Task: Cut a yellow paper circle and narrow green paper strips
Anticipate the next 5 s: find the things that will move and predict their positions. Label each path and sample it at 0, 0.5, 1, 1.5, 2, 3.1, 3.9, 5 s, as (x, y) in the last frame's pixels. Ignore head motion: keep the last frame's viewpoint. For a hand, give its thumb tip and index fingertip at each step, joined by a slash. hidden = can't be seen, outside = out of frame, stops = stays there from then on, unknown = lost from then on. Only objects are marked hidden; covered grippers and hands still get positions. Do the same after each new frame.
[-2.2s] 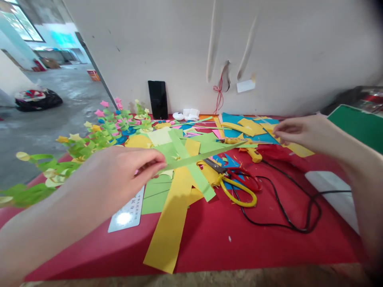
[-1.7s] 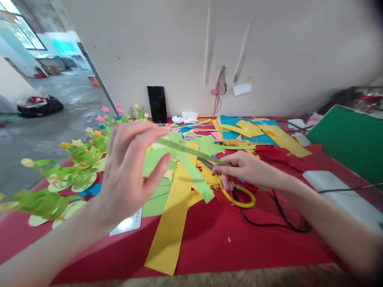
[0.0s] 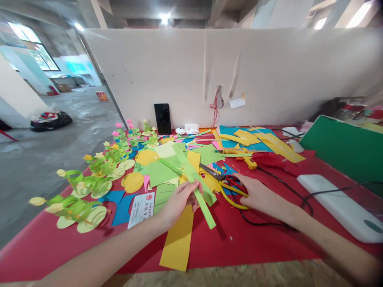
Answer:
long light green paper strip: (193, 185) (187, 150) (183, 149) (187, 153) (185, 153) (200, 161) (200, 163) (182, 143)
scissors with red and yellow handles: (226, 184) (255, 170) (253, 202) (252, 202) (248, 201) (247, 199) (247, 203) (250, 175)
left hand: (199, 180)/(202, 192) (184, 142)/(188, 146) (179, 139)/(180, 146) (184, 144)/(187, 150) (183, 143)/(185, 149) (220, 171)/(212, 181) (218, 175)/(208, 187) (193, 141)/(193, 147)
right hand: (244, 195)/(230, 176) (251, 181)/(254, 186) (261, 229)/(232, 211) (256, 227)/(231, 216) (254, 225)/(228, 212) (248, 218)/(232, 214) (240, 210)/(230, 217) (248, 182)/(243, 171)

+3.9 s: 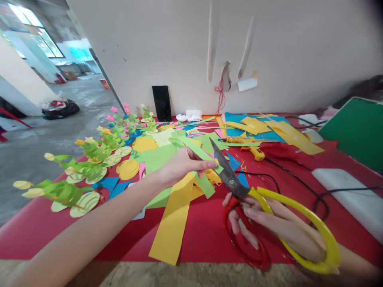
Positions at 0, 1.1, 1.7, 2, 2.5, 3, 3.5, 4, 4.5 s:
long light green paper strip: (196, 150) (174, 125) (184, 171) (181, 173) (192, 162) (233, 160) (203, 181) (194, 193) (212, 198)
scissors with red and yellow handles: (250, 201) (256, 166) (233, 177) (232, 180) stops
left hand: (217, 165)/(204, 178) (187, 124)/(188, 130) (216, 193)/(212, 192) (213, 196)/(209, 195) (208, 217)/(215, 224) (198, 185)/(203, 171) (209, 191)/(210, 207) (203, 178)/(207, 199) (222, 218)/(224, 233)
right hand: (240, 207)/(227, 213) (252, 174)/(247, 162) (242, 180)/(238, 175) (211, 201)/(210, 209) (220, 172)/(225, 184) (270, 144)/(289, 168) (228, 144)/(225, 152) (208, 168)/(208, 177) (223, 143)/(230, 152)

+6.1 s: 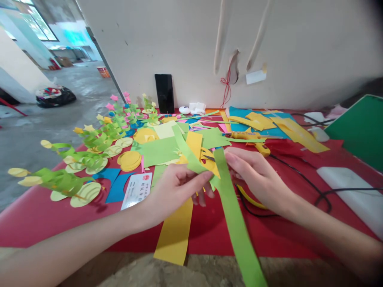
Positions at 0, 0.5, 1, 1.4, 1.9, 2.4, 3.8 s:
long light green paper strip: (235, 219) (233, 211) (231, 206) (225, 207) (229, 199) (229, 203) (226, 196)
left hand: (213, 176)/(212, 200) (213, 169)/(209, 187) (212, 177)/(213, 199) (214, 189)/(212, 209) (207, 179)/(204, 201) (209, 178)/(206, 202) (209, 177)/(209, 192)
right hand: (224, 154)/(233, 174) (216, 169)/(221, 179) (211, 168)/(224, 181) (207, 174)/(219, 187) (207, 169)/(218, 182) (209, 167)/(220, 180) (209, 169)/(219, 182)

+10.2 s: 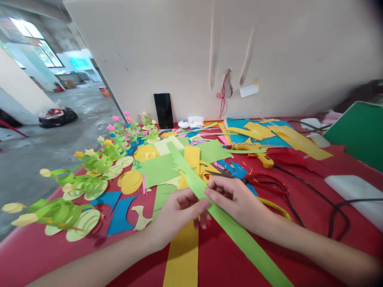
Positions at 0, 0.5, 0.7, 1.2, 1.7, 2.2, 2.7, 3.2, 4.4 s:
long light green paper strip: (218, 214) (221, 214) (222, 219) (224, 217) (221, 216) (217, 212) (211, 202) (207, 194) (206, 185)
left hand: (210, 199)/(207, 208) (211, 204)/(208, 215) (209, 204)/(208, 212) (205, 202)/(201, 218) (202, 199)/(201, 217) (206, 203)/(203, 219) (206, 204)/(204, 217) (200, 196)/(201, 204) (204, 202)/(202, 217)
right hand: (206, 191)/(213, 200) (209, 182)/(214, 197) (207, 190)/(214, 205) (210, 188)/(215, 202) (211, 185)/(215, 197) (211, 191)/(217, 205) (209, 193)/(217, 208) (207, 194)/(219, 209) (213, 190)/(219, 206)

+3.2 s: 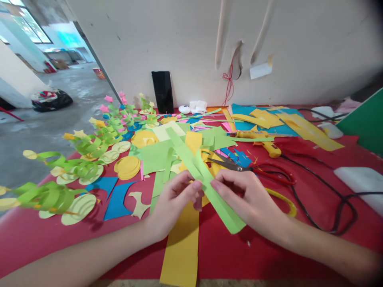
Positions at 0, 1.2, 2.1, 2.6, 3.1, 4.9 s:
long light green paper strip: (206, 182) (206, 174) (199, 179) (186, 143) (195, 131) (192, 149)
left hand: (203, 184)/(203, 193) (207, 191)/(204, 205) (214, 195)/(210, 188) (162, 132)/(165, 135) (208, 222)/(215, 227) unknown
right hand: (211, 182)/(224, 199) (218, 178)/(224, 195) (210, 190)/(210, 204) (252, 138)/(257, 145) (234, 122)/(238, 124) unknown

